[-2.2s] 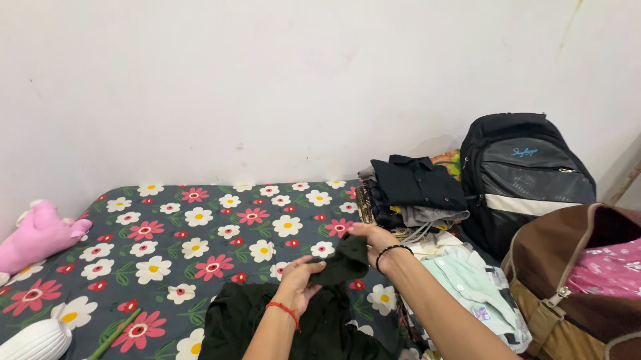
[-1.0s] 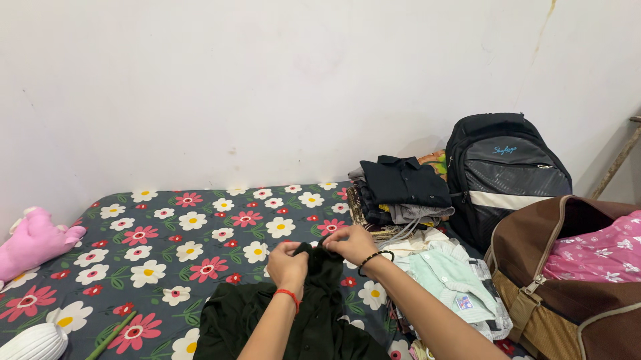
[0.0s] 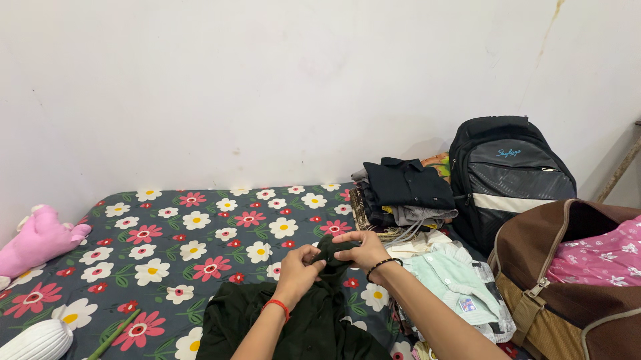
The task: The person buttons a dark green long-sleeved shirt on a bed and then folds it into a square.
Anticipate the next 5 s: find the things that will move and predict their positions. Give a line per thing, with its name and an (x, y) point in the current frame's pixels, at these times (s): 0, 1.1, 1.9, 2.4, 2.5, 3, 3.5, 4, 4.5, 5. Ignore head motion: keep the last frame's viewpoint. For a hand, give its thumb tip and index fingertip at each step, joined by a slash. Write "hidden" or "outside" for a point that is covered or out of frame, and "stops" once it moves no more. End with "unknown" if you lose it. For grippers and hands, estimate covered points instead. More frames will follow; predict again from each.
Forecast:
left hand: (323, 263)/(321, 258) (329, 263)/(323, 259) (326, 267)/(321, 256) (321, 254)/(318, 252) (319, 250)/(317, 247) (318, 246)/(318, 246) (318, 250)/(320, 244) (315, 253)/(312, 244) (316, 261)/(315, 250) (321, 272)/(320, 262)
right hand: (337, 257)/(334, 243) (334, 261)/(330, 243) (334, 263)/(327, 255) (329, 253)/(332, 247) (328, 251)/(330, 245) (329, 244)/(328, 239) (330, 247)/(326, 239) (323, 244)/(315, 246) (324, 252)/(323, 256) (332, 270)/(330, 260)

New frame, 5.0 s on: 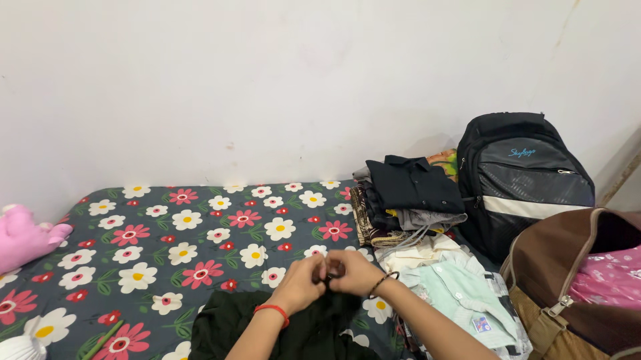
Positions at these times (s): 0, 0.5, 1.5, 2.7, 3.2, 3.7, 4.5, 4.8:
dark green long-sleeved shirt: (301, 328) (293, 311) (290, 309) (296, 301) (299, 310) (297, 300) (307, 289) (291, 281)
left hand: (320, 287)/(318, 275) (282, 321)/(263, 331) (266, 284)/(267, 285) (263, 265)/(265, 264) (268, 260)/(278, 263) (264, 264)/(259, 241) (278, 274)/(274, 263) (219, 195)/(230, 210)
right hand: (332, 285)/(330, 273) (335, 285)/(327, 282) (297, 259)/(302, 270) (328, 240)/(317, 246) (326, 236)/(316, 244) (328, 238)/(322, 237) (311, 200)/(309, 211) (329, 241)/(314, 194)

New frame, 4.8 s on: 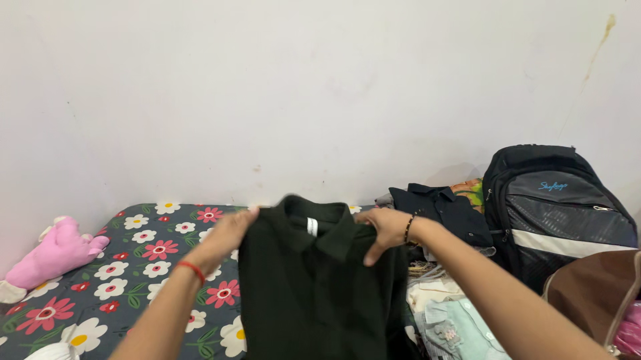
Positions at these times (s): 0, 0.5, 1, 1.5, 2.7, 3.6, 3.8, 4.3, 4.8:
dark green long-sleeved shirt: (319, 295) (298, 258) (286, 293) (288, 189) (286, 318) (283, 324) (281, 320) (276, 315) (279, 315)
left hand: (254, 209)/(261, 224) (199, 168)/(197, 164) (164, 263)/(157, 241) (186, 93)/(186, 79) outside outside outside/(340, 352) outside outside
right hand: (358, 257)/(343, 211) (380, 161)/(376, 165) (383, 233)/(384, 216) (394, 100)/(391, 93) outside (385, 345)/(385, 332) (396, 336)/(407, 321) (391, 298)/(383, 300) (388, 253)/(394, 252)

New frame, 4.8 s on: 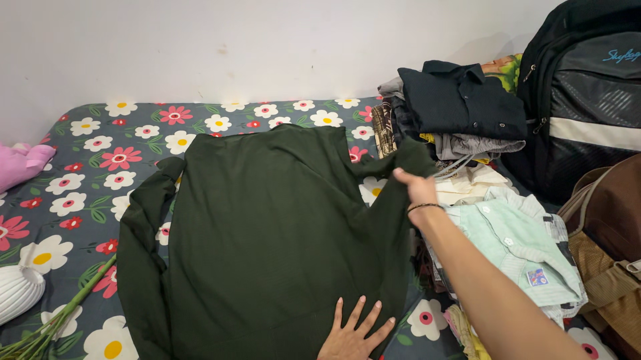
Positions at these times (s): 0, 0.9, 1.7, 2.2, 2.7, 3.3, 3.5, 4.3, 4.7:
dark green long-sleeved shirt: (268, 245) (266, 251) (268, 251) (275, 232) (258, 216) (265, 225) (264, 233) (268, 255) (265, 259)
left hand: (386, 358)/(392, 320) (270, 304)/(260, 297) (260, 306)/(252, 307) (227, 178)/(234, 179) (333, 236)/(312, 226) (289, 271)/(283, 265) (208, 294)/(192, 285) (130, 317)/(145, 314) (87, 308)/(92, 300)
right hand: (397, 173)/(404, 172) (385, 289)/(378, 276) (379, 328)/(361, 301) (371, 275)/(368, 280) (361, 262)/(360, 259) (377, 273)/(365, 249) (366, 277)/(356, 260) outside unknown

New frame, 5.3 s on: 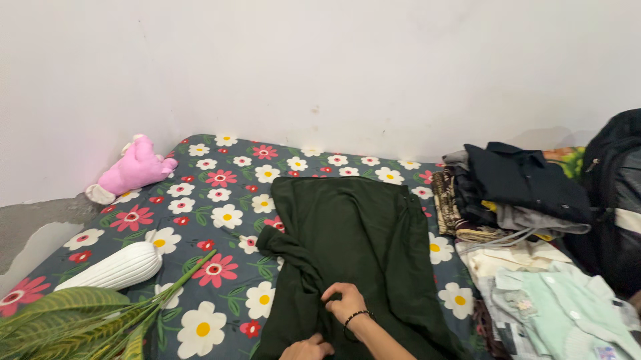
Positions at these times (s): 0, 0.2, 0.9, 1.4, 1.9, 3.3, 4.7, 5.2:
left hand: (329, 354)/(333, 354) (328, 343)/(329, 339) (271, 346)/(280, 319) (249, 341)/(252, 309) (243, 341)/(253, 309) (266, 318)/(251, 314) (355, 339)/(343, 305) (364, 324)/(353, 311)
right hand: (329, 308)/(327, 297) (318, 300)/(312, 287) (327, 270)/(324, 271) (342, 295)/(357, 284) (383, 280)/(382, 282) (351, 282)/(345, 266) (364, 337)/(355, 305) (375, 305)/(370, 297)

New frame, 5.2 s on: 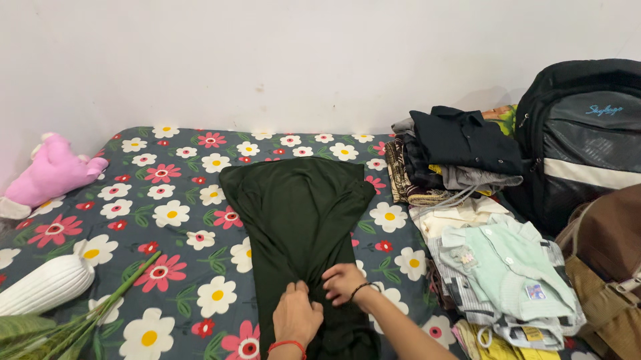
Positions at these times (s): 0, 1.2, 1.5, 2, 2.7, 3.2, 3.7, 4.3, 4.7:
dark green long-sleeved shirt: (301, 255) (286, 224) (287, 222) (288, 225) (295, 244) (296, 258) (291, 234) (290, 212) (302, 215)
left hand: (316, 306)/(306, 295) (324, 233)/(327, 240) (315, 234)/(304, 235) (312, 239)/(297, 235) (303, 290)/(298, 283) (306, 323)/(292, 300) (273, 281)/(265, 271) (285, 242)/(275, 225) (283, 243)/(282, 232)
right hand: (331, 286)/(326, 279) (311, 193)/(323, 171) (310, 203)/(306, 185) (319, 230)/(320, 213) (331, 315)/(331, 309) (335, 335)/(333, 337) (284, 258)/(288, 240) (247, 218)/(243, 190) (279, 178)/(284, 178)

